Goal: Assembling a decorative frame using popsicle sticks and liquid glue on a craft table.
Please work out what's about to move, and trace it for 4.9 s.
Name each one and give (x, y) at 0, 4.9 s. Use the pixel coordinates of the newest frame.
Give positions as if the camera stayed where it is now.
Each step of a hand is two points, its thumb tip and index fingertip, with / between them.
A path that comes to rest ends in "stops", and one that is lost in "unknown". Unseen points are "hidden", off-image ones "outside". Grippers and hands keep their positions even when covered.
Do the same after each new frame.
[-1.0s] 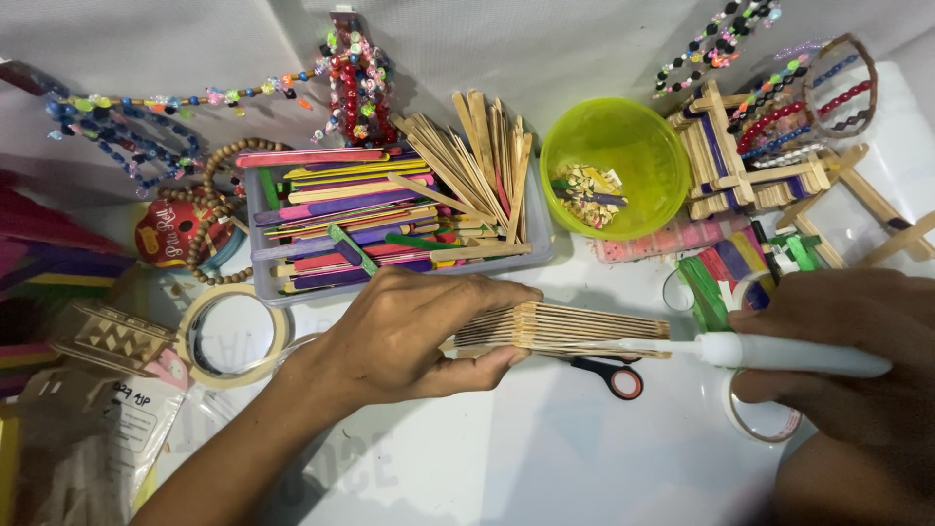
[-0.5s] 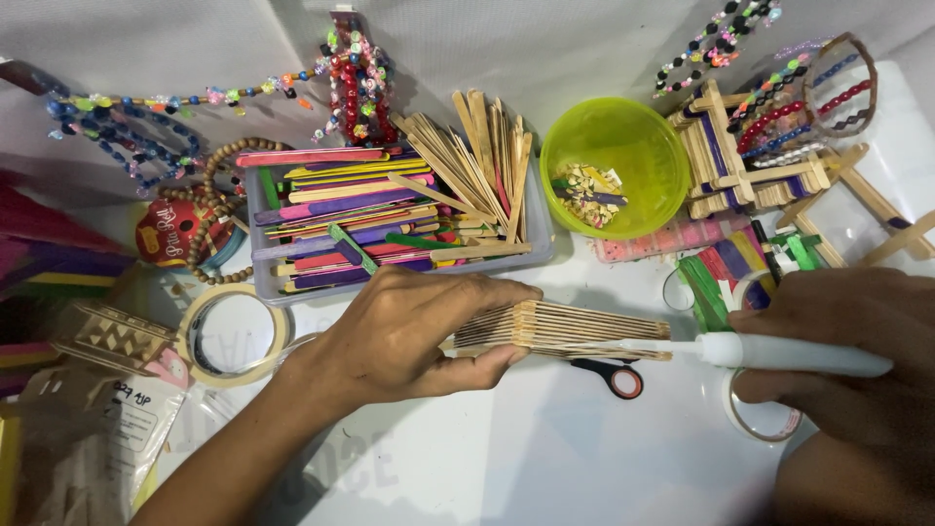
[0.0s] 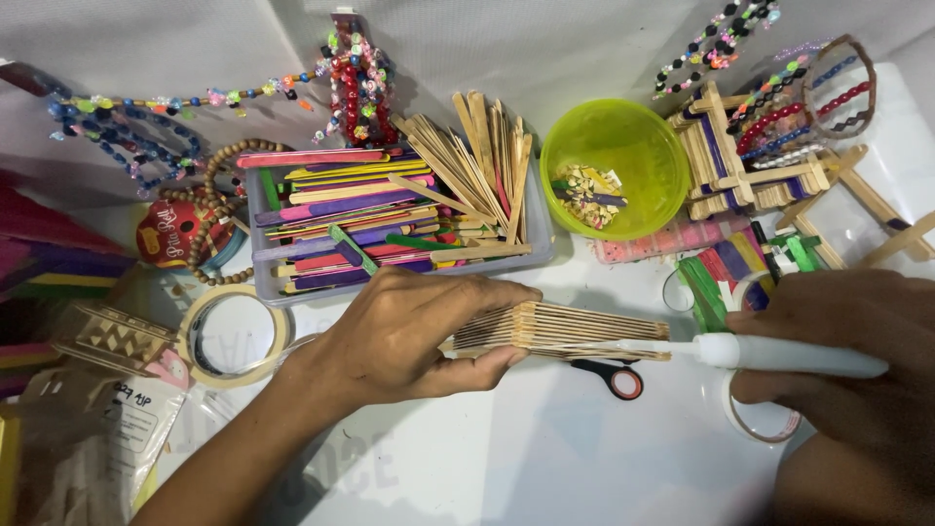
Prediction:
square popsicle stick frame: (558, 330) (502, 298)
white glue bottle with thin nozzle: (771, 354) (881, 314)
left hand: (519, 347)/(520, 293) (410, 284)/(419, 232)
right hand: (754, 396)/(738, 378) (845, 327)/(828, 315)

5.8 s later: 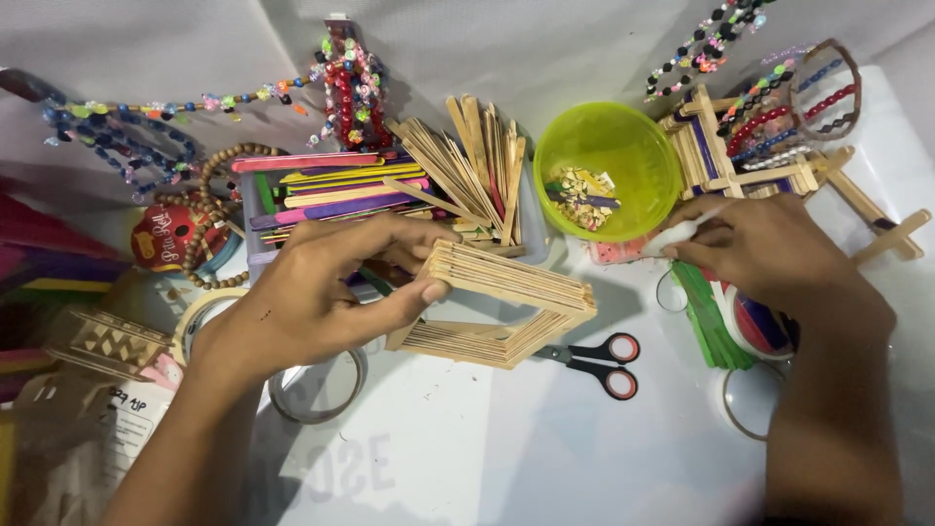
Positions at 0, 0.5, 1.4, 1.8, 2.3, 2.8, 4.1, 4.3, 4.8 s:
square popsicle stick frame: (497, 302) (497, 308) (539, 316) (552, 321) (560, 330) (568, 321) (539, 302) (557, 318) (563, 321)
plain wooden popsicle stick: (500, 346) (500, 346) (500, 346) (500, 346) hidden hidden (666, 459) (753, 373) (665, 407)
left hand: (438, 296)/(449, 235) (437, 298)/(455, 237) (459, 322)/(485, 262) (474, 352)/(498, 300) (518, 360)/(525, 322) (484, 349)/(509, 313) (466, 360)/(475, 323) (485, 370)/(490, 334) (487, 371)/(530, 337)
right hand: (674, 251)/(671, 236) (673, 240)/(678, 210) (617, 355)/(618, 293) (621, 355)/(623, 292) (592, 371)/(592, 310) (628, 393)/(640, 323) (695, 425)/(660, 438) (723, 343)/(724, 346) (591, 387)/(613, 362)

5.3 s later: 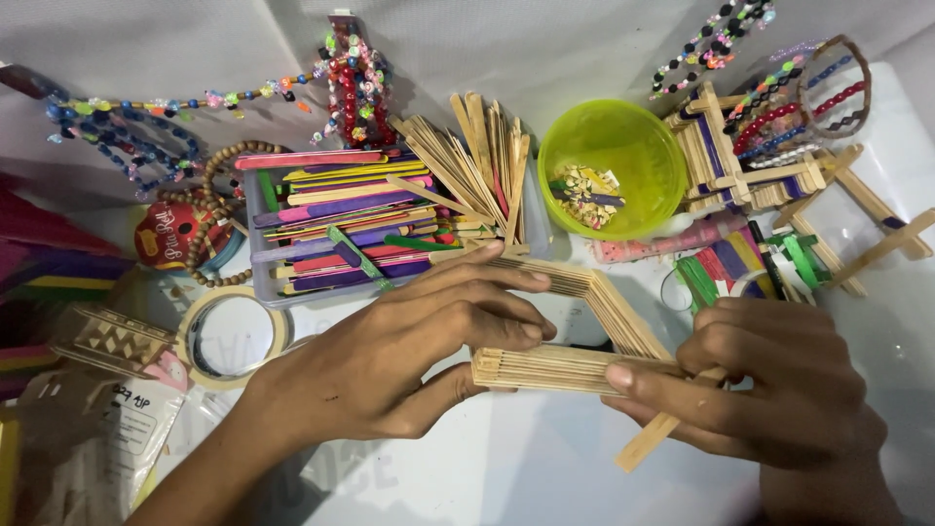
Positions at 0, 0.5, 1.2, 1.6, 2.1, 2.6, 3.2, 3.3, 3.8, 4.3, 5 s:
square popsicle stick frame: (567, 324) (563, 326) (562, 327) (563, 327) (562, 330) (562, 334) (560, 336) (560, 339) (480, 277) (530, 320) (523, 310)
plain wooden popsicle stick: (671, 418) (665, 417) (663, 419) (664, 423) (662, 429) (658, 429) (654, 432) (654, 436) (606, 376) (571, 334) (639, 341)
left hand: (486, 375)/(534, 339) (484, 366)/(530, 332) (483, 368)/(530, 336) (480, 367)/(526, 335) (487, 363)/(526, 335) (485, 362)/(524, 337) (488, 363)/(526, 332) (487, 363)/(526, 330) (440, 286)/(449, 210) (461, 254)/(490, 240) (456, 305)/(470, 282)
right hand: (594, 395)/(612, 372) (602, 396)/(610, 373) (601, 391)/(611, 378) (601, 389)/(606, 375) (604, 391)/(606, 385) (606, 394)/(602, 386) (608, 395)/(590, 390) (605, 397)/(588, 393) (665, 345)/(638, 338) (623, 300)/(618, 260) (617, 383)/(608, 306)

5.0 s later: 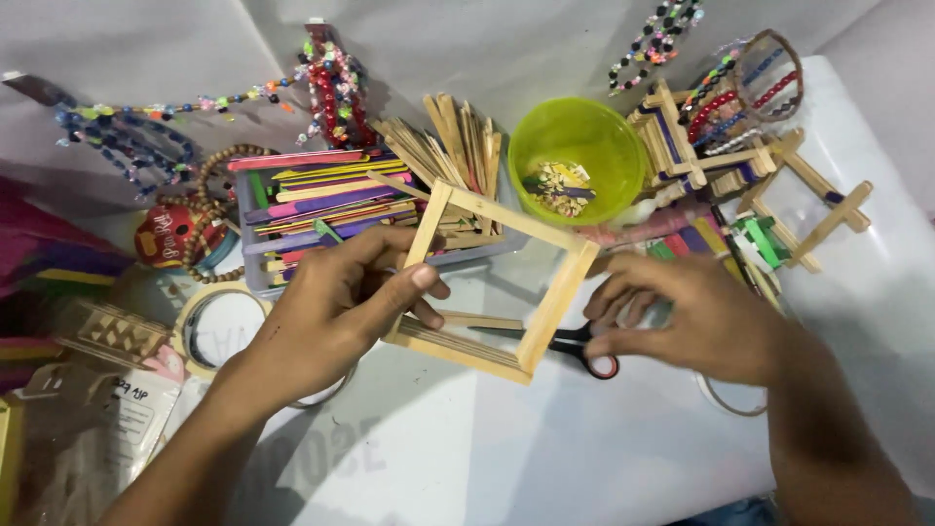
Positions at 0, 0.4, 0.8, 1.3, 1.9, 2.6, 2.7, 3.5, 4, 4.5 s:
square popsicle stick frame: (492, 281) (518, 277) (506, 271) (503, 307) (477, 276) (479, 291) (479, 291) (564, 300) (538, 255) (523, 219)
plain wooden popsicle stick: (605, 311) (647, 313) (686, 315) (609, 311) (614, 374) (561, 356) (560, 351) (651, 310) (580, 276) (543, 287)
left hand: (430, 276)/(445, 258) (460, 263)/(479, 242) (449, 259)/(464, 237) (467, 306)/(473, 198) (484, 355)/(530, 355) (495, 351)/(517, 365) (497, 349)/(517, 364) (455, 286)/(460, 222) (464, 281)/(458, 206) (458, 287)/(446, 244)
right hand: (590, 356)/(582, 286) (559, 351)/(526, 341) (681, 294)/(695, 275) (601, 305)/(610, 272) (627, 330)/(625, 301) (557, 308)/(551, 301) (560, 295)/(555, 286) (675, 273)/(668, 258) (665, 252)/(662, 240) (631, 264)/(655, 256)

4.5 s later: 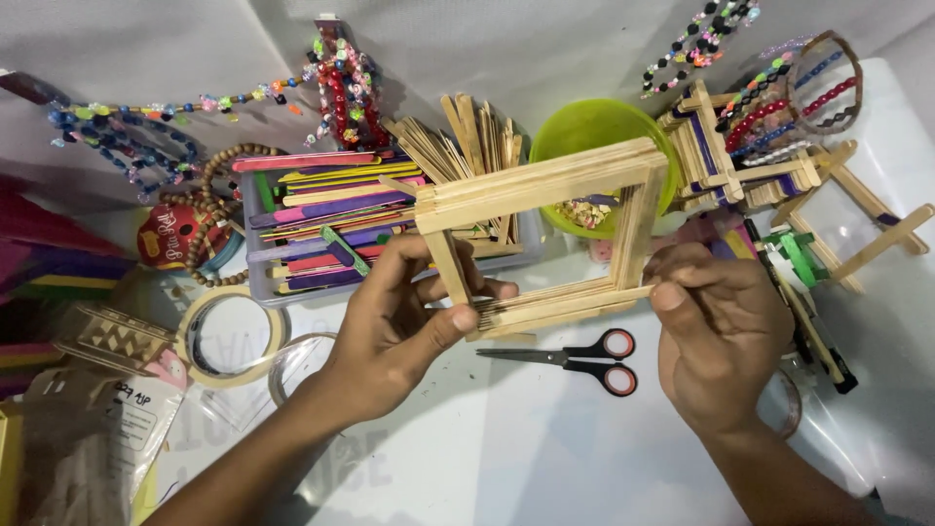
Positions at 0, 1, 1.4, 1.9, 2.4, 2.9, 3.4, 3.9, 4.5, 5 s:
square popsicle stick frame: (544, 238) (541, 230) (537, 229) (534, 228) stops
plain wooden popsicle stick: (562, 311) (560, 307) (557, 306) (553, 302) (549, 297) (549, 298) (546, 301) stops
left hand: (471, 314)/(459, 265) (466, 310)/(451, 262) (467, 307)/(456, 250) (466, 304)/(453, 248) (460, 293)/(453, 238) (461, 296)/(454, 241) (463, 291)/(456, 233) (460, 290)/(455, 228) (472, 295)/(456, 223) (469, 293)/(444, 210)
right hand: (659, 289)/(686, 281) (638, 291)/(657, 280) (630, 291)/(650, 278) (622, 291)/(641, 268) (637, 276)/(637, 264) (634, 281)/(637, 268) (631, 284)/(633, 272) (635, 280)/(642, 268) (618, 288)/(628, 271) (617, 289)/(626, 272)

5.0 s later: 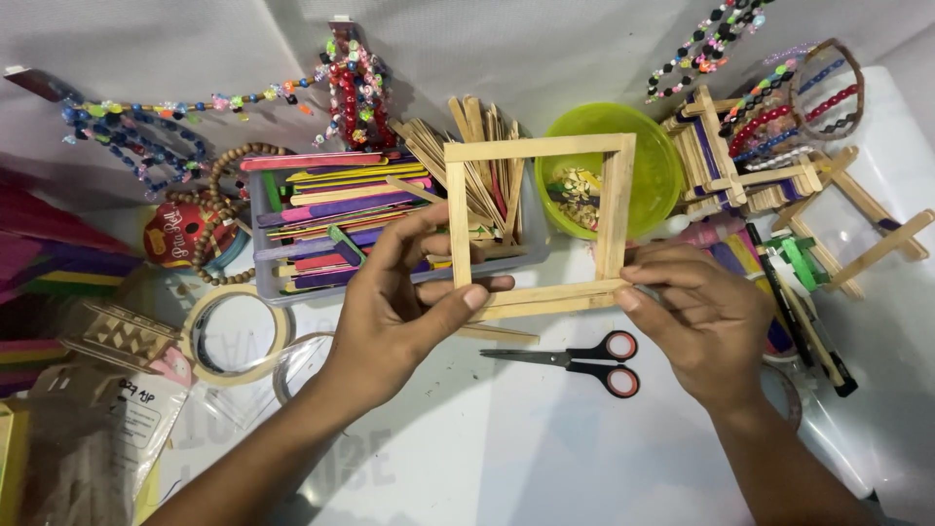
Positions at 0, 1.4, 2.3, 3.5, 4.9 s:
square popsicle stick frame: (538, 224) (541, 214) (547, 211) (545, 220) (559, 228)
left hand: (478, 293)/(453, 211) (462, 284)/(444, 188) (463, 291)/(440, 193) (475, 302)/(438, 192) (494, 317)/(449, 215)
right hand: (623, 291)/(632, 274) (621, 301)/(644, 276) (634, 302)/(678, 278) (611, 308)/(643, 293) (607, 292)/(632, 277)

